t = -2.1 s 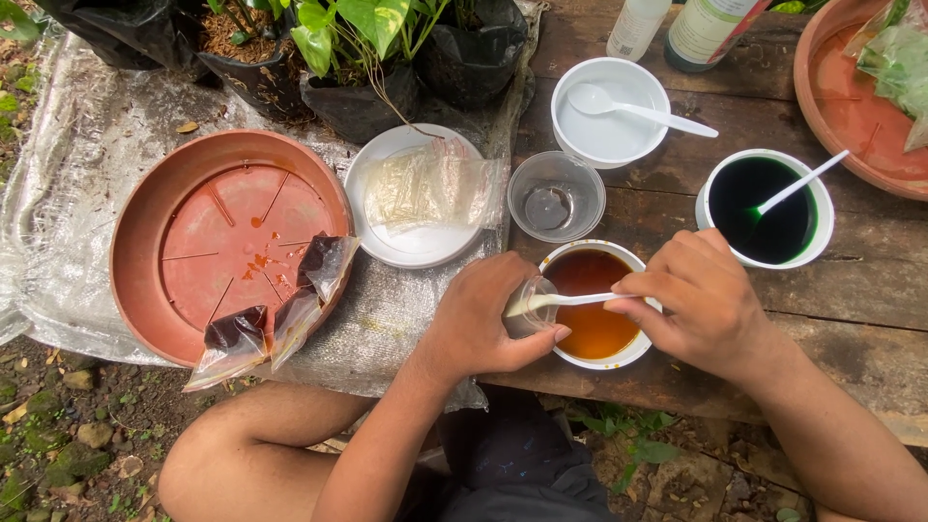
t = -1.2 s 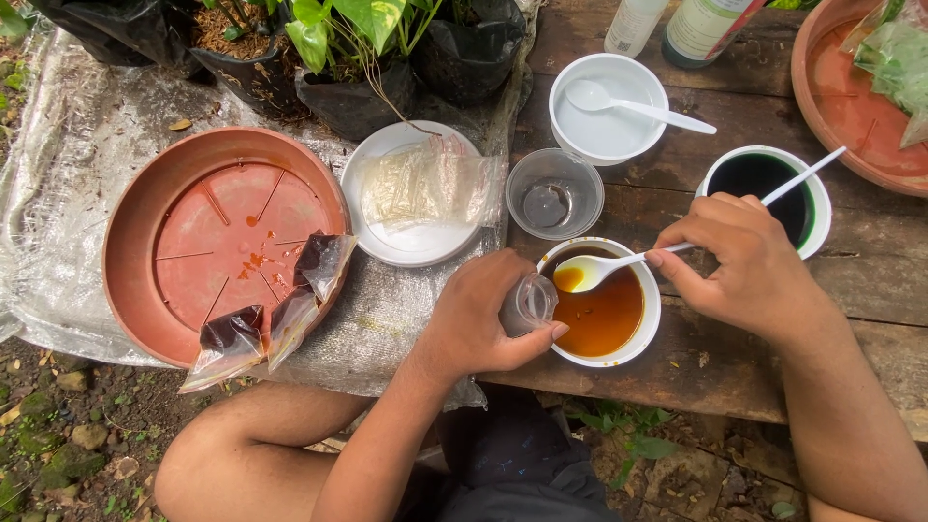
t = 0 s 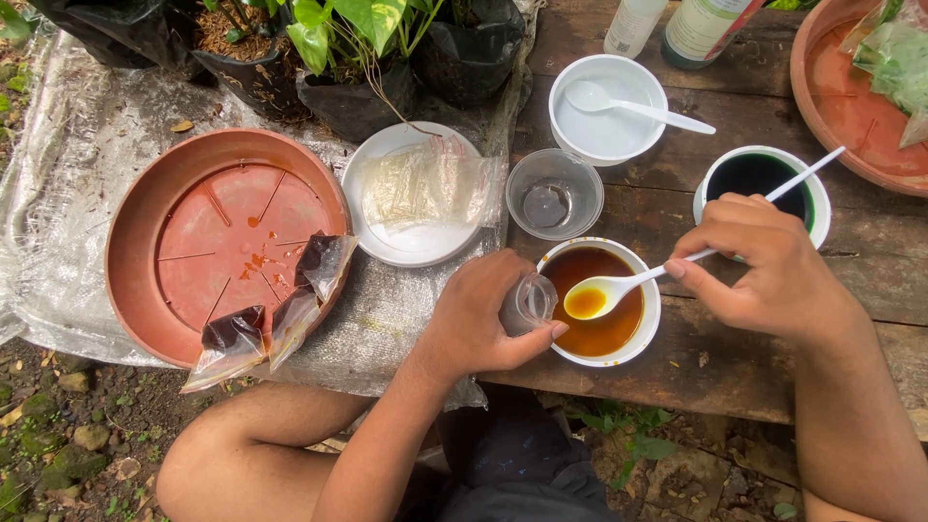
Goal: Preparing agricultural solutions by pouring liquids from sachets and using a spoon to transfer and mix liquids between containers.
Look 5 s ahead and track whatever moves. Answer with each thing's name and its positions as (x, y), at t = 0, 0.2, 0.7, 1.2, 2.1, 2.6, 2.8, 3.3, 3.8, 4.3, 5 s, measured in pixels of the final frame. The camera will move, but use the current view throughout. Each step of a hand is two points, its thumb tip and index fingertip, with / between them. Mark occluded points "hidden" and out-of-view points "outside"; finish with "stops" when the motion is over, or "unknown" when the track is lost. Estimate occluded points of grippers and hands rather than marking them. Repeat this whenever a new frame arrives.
white plastic spoon: (635, 278) (639, 271) (607, 282) (577, 297) (579, 291) (605, 285) (647, 264) (629, 252) (605, 273) (602, 299) (633, 275)
right hand: (668, 261)/(677, 267) (677, 251)/(691, 261) (645, 267)/(657, 270) (604, 299)/(622, 288) (615, 297)/(624, 279) (650, 279)/(653, 276) (705, 250)/(710, 252) (677, 243)/(681, 244) (639, 262)/(643, 262) (632, 286)/(636, 285) (679, 256)/(684, 262)

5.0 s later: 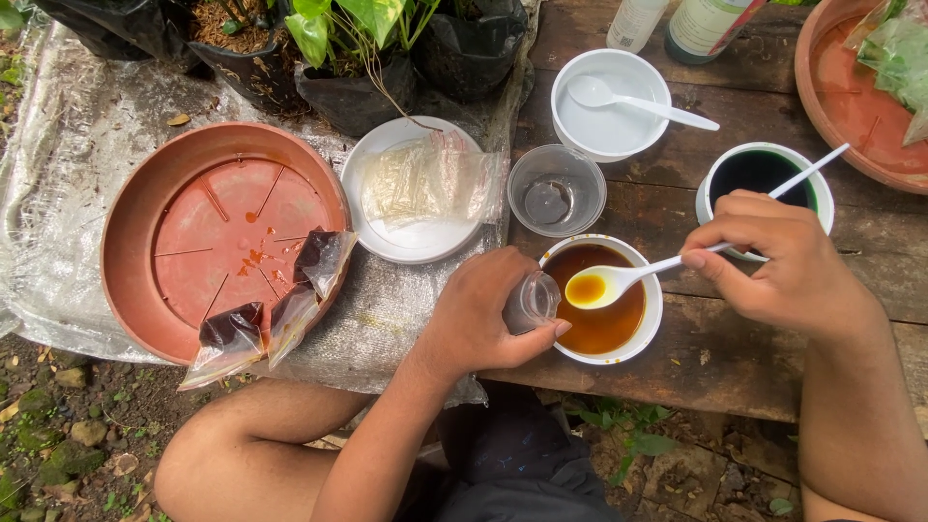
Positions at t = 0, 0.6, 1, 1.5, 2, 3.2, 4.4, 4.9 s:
white plastic spoon: (635, 273) (584, 290) (576, 300) (567, 287) (644, 248) (636, 254) (579, 267) (560, 280)
right hand: (682, 253)/(686, 260) (623, 285)/(632, 276) (611, 295)/(617, 287) (616, 280)/(609, 284) (682, 228)/(693, 240) (665, 235)/(687, 244) (615, 258)/(622, 258) (592, 272)/(603, 273)

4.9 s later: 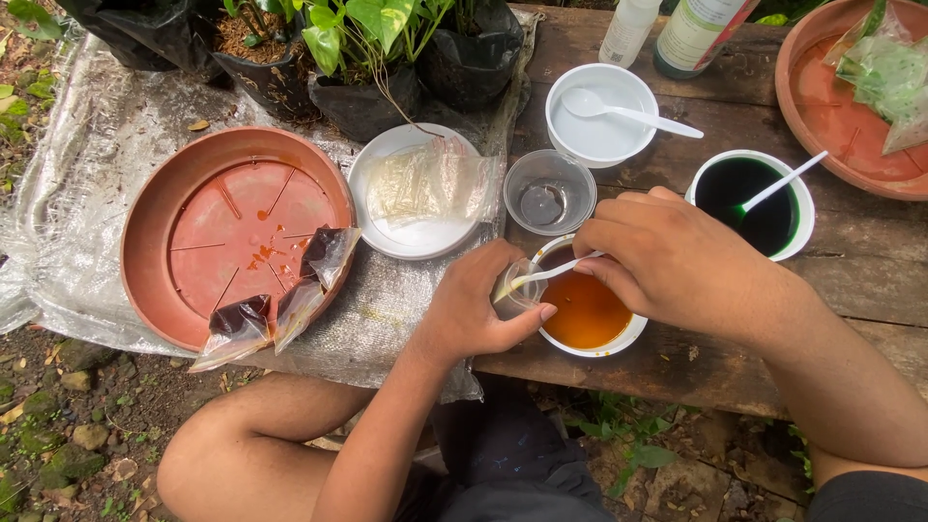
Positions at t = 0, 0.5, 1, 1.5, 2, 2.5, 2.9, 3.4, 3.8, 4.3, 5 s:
white plastic spoon: (551, 273) (610, 254) (628, 248) (620, 251) (629, 245) (611, 246) (577, 255) (552, 269) (560, 264) (635, 249) (625, 254)
right hand: (581, 264)/(592, 265) (652, 245)/(658, 241) (660, 231)/(669, 240) (643, 234)/(670, 242) (663, 225)/(669, 233) (652, 228)/(653, 227) (615, 243)/(617, 244) (586, 261)/(589, 257) (594, 259)/(600, 255) (671, 234)/(683, 239) (654, 235)/(664, 245)

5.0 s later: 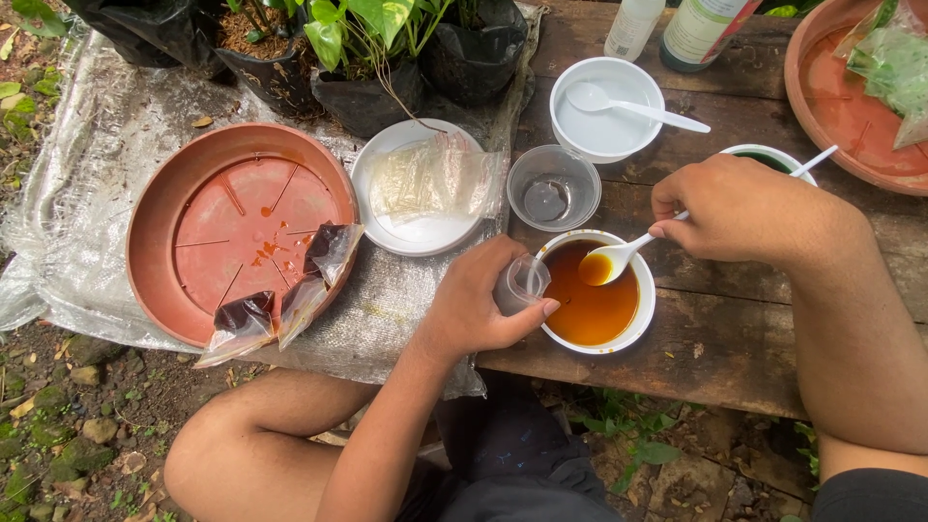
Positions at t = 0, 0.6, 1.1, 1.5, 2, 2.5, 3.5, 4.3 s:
white plastic spoon: (629, 249) (619, 251) (606, 257) (606, 258) (620, 241) (610, 243) (563, 264) (628, 257)
right hand: (659, 231)/(668, 241) (647, 234)/(665, 242) (627, 243)/(655, 247) (628, 244)/(653, 248) (658, 225)/(674, 235) (652, 227)/(666, 238) (598, 263)/(601, 246) (649, 242)/(678, 248)

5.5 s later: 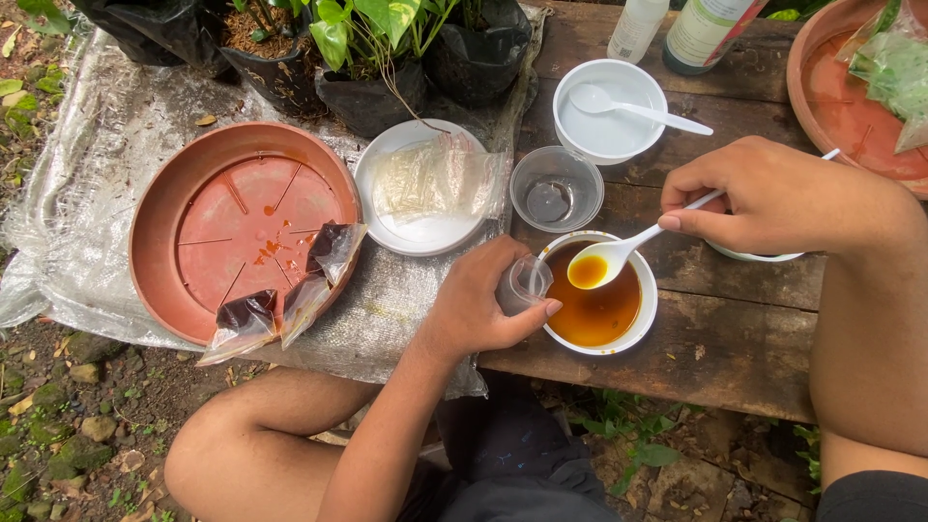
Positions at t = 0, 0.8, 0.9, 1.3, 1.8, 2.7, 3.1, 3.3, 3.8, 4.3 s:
white plastic spoon: (629, 244) (571, 257) (567, 258) (565, 262) (631, 237) (616, 250) (623, 245) (622, 239) (586, 252) (561, 265)
right hand: (666, 224)/(676, 234) (606, 251)/(615, 246) (602, 254)/(610, 245) (602, 257)/(607, 247) (677, 220)/(684, 227) (646, 235)/(661, 244) (655, 229)/(667, 239) (664, 219)/(672, 232) (628, 236)/(637, 243) (601, 260)/(605, 252)

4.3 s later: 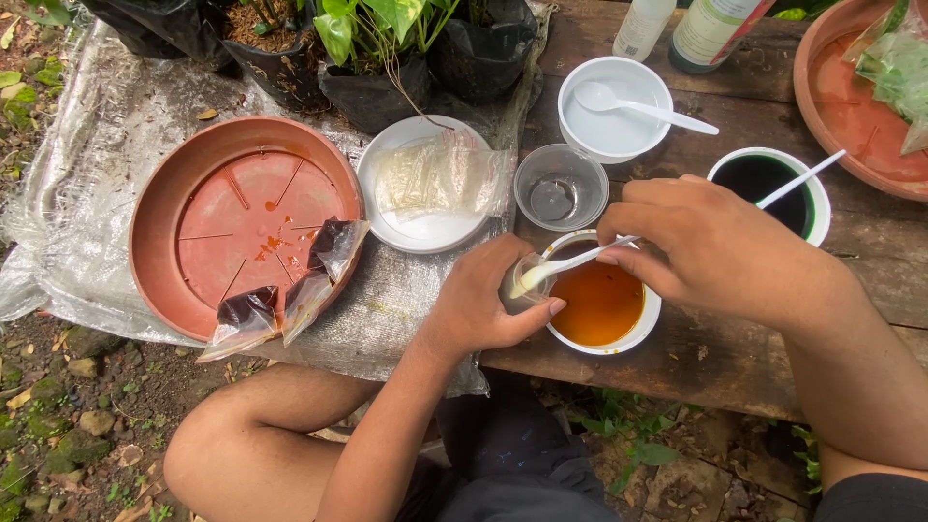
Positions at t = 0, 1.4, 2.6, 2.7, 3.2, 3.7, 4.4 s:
white plastic spoon: (566, 264) (621, 254) (608, 242) (599, 246) (569, 259) (572, 263) (632, 253)
right hand: (606, 260)/(610, 251) (643, 238)/(668, 243) (648, 225)/(653, 233) (643, 230)/(644, 233) (609, 253)/(614, 250) (606, 262)/(600, 250) (663, 240)/(670, 244)

